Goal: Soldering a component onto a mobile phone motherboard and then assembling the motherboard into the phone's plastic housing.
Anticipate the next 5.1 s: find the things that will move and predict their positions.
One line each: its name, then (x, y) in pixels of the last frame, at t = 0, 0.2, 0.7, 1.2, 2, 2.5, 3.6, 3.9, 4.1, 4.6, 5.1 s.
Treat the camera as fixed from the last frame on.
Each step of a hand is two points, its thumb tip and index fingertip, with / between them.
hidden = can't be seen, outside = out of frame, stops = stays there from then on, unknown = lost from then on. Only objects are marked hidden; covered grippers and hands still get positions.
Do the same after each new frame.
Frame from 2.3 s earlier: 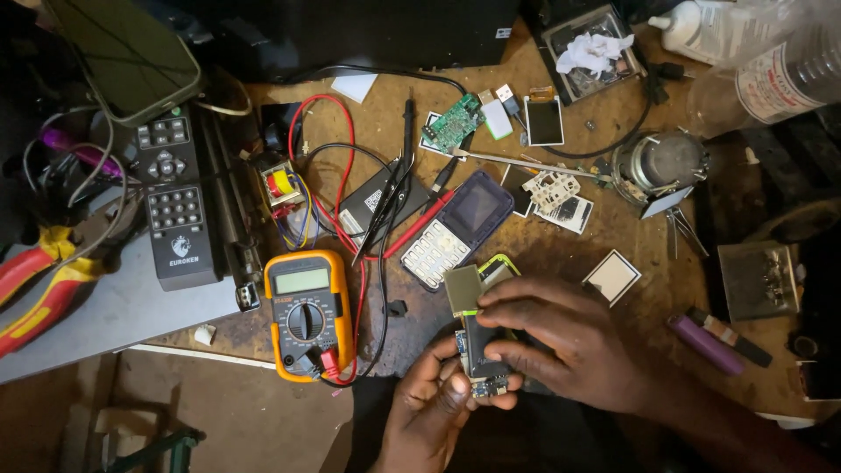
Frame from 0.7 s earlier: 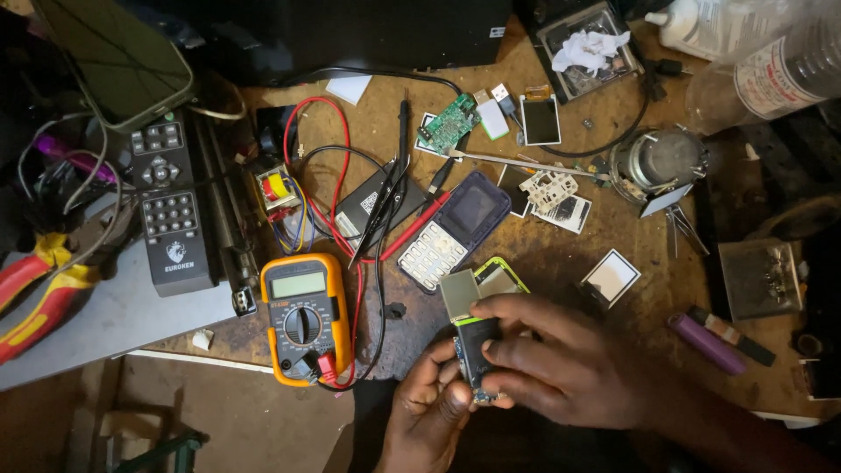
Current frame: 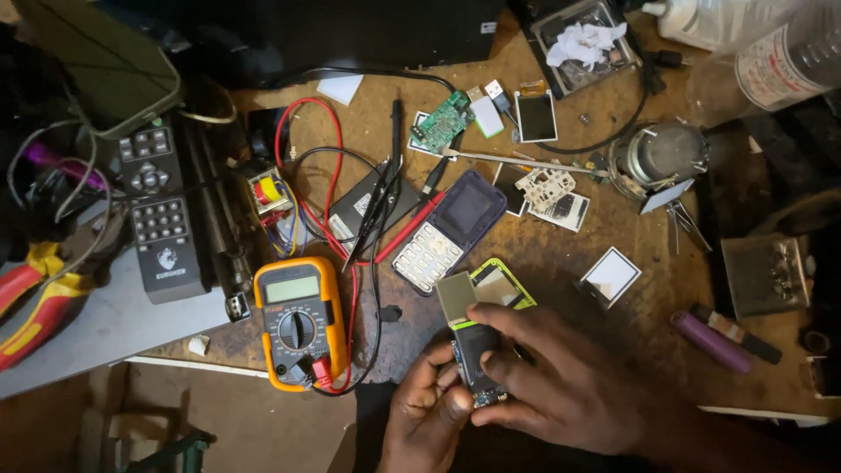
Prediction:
phone motherboard with attached screen: (477, 368) (479, 366) (564, 303) (570, 301) (571, 308) (577, 306) (568, 311) stops
black phone battery with green stripe: (480, 355) (482, 355) (554, 284) (559, 286) hidden hidden (572, 305) stops
lime green phone housing: (503, 292) (507, 293) (554, 329) (564, 345) (565, 354) (574, 347) (558, 336) stops
left hand: (465, 393)/(477, 342) (468, 389)/(479, 340) (502, 415)/(510, 376) (549, 293)/(545, 264) (555, 300)/(560, 281) (550, 293)/(568, 276) (544, 296)/(559, 282) (545, 299)/(559, 280) (544, 298)/(561, 281) (543, 297)/(556, 283) (537, 298)/(555, 283)
right hand: (475, 420)/(480, 359) (480, 417)/(481, 358) (606, 334)/(584, 299) (621, 324)/(586, 293) (608, 330)/(581, 298) (608, 332)/(588, 299) (589, 349)/(579, 306) (588, 348)/(579, 304) (586, 351)/(578, 303) stops

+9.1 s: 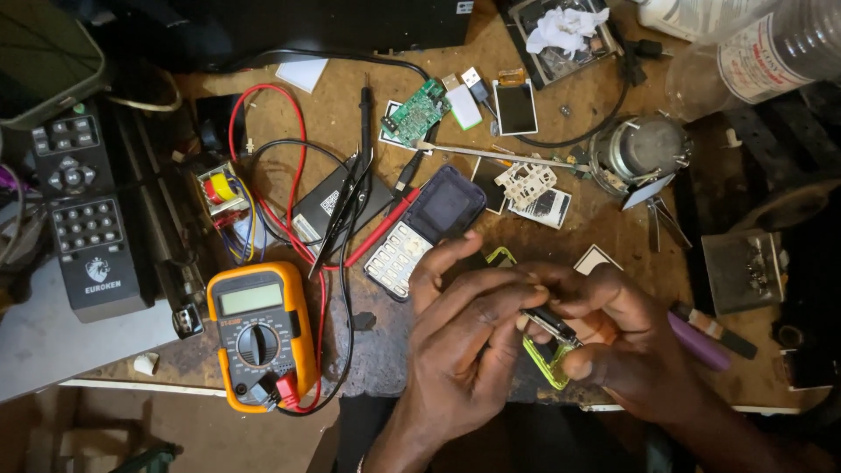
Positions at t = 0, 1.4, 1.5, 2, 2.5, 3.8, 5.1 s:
right hand: (568, 362)/(564, 314) (560, 366)/(562, 315) (560, 364)/(566, 321) (559, 366)/(567, 321) (557, 366)/(570, 325) (563, 358)/(574, 324) (558, 361)/(577, 329)

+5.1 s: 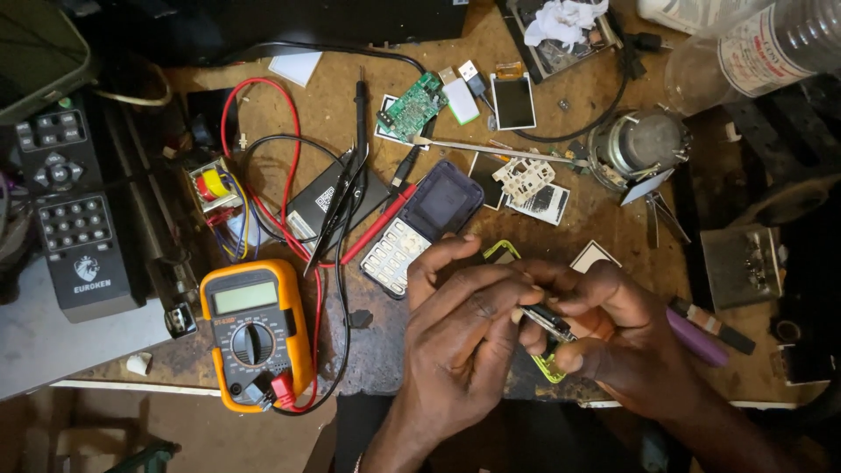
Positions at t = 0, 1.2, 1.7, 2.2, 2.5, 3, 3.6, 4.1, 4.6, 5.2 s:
left hand: (512, 310)/(535, 294) (502, 305)/(519, 279) (517, 304)/(528, 289) (513, 301)/(532, 282) (511, 307)/(529, 301) stops
right hand: (556, 357)/(575, 326) (572, 340)/(572, 308) (565, 347)/(568, 309) (566, 346)/(567, 309) (563, 343)/(562, 310) (554, 356)/(564, 315) (551, 353)/(566, 319) (547, 357)/(566, 321) (551, 356)/(564, 320) (553, 357)/(560, 314)

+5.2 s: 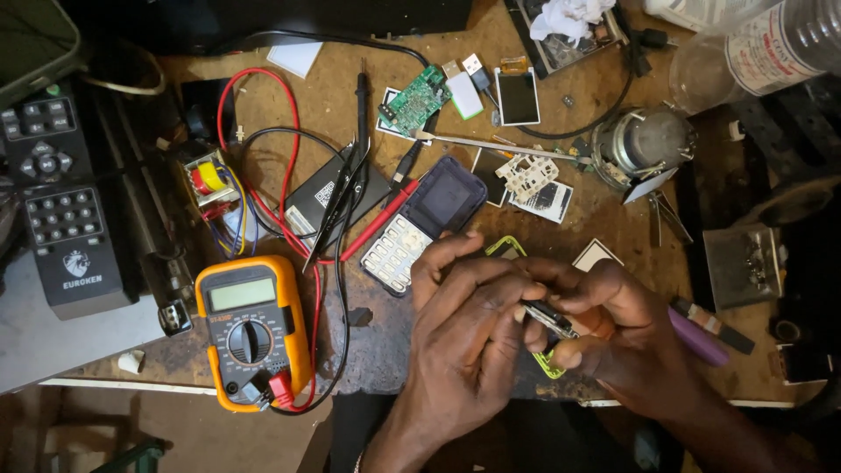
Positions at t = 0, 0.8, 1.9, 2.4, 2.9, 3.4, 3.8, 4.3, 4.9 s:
phone motherboard with attached screen: (548, 321) (586, 300) (621, 282) (614, 283) (615, 278) (615, 277) (613, 277) (609, 277) (593, 289)
black phone battery with green stripe: (551, 314) hidden hidden hidden hidden hidden hidden hidden (586, 269)
lime green phone housing: (545, 356) (536, 334) (554, 322) (550, 314) (553, 317) (553, 316) (551, 314) (551, 316) (542, 296)
left hand: (516, 307)/(538, 294) (460, 287)/(452, 234) (496, 299)/(487, 238) (531, 306)/(525, 275) (534, 310)/(528, 266) (534, 308)/(530, 279) (532, 309)/(530, 290) (532, 304)/(530, 291) (532, 307)/(527, 310)
right hand: (558, 355)/(566, 311) (640, 321)/(603, 256) (687, 287)/(650, 282) (677, 301)/(626, 253) (687, 280)/(625, 269) (665, 289)/(625, 256) (663, 286)/(625, 260) (677, 285)/(617, 260) (645, 352)/(630, 288)

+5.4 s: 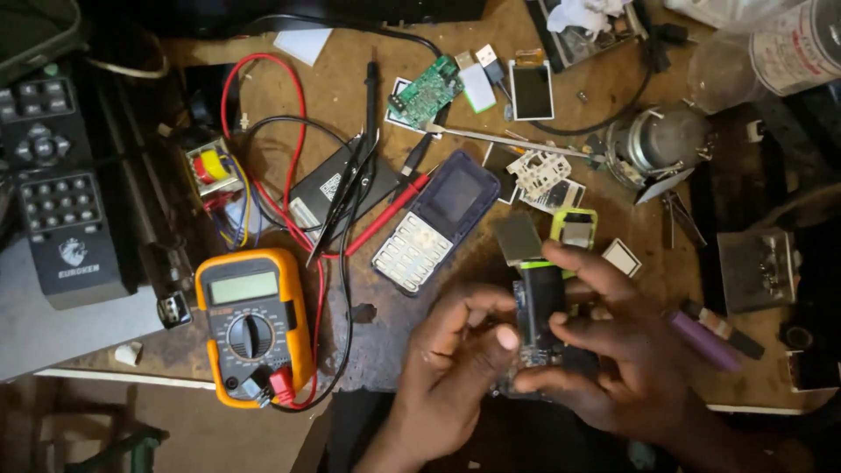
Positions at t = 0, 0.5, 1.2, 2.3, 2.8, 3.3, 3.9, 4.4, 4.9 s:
lime green phone housing: (572, 243) (572, 232) (571, 229) (554, 229) (552, 231) (552, 231) (558, 232) stops
left hand: (508, 333)/(516, 311) (500, 325)/(502, 300) (494, 323)/(501, 301) (504, 323)/(504, 302) (503, 325)/(502, 302) (507, 328)/(504, 304) stops
right hand: (517, 383)/(540, 327) (531, 371)/(542, 320) (518, 374)/(538, 317) (568, 336)/(548, 303) (569, 323)/(543, 296) (571, 325)/(544, 300) (567, 326)/(544, 311) (569, 334)/(552, 317) (564, 330)/(548, 322)

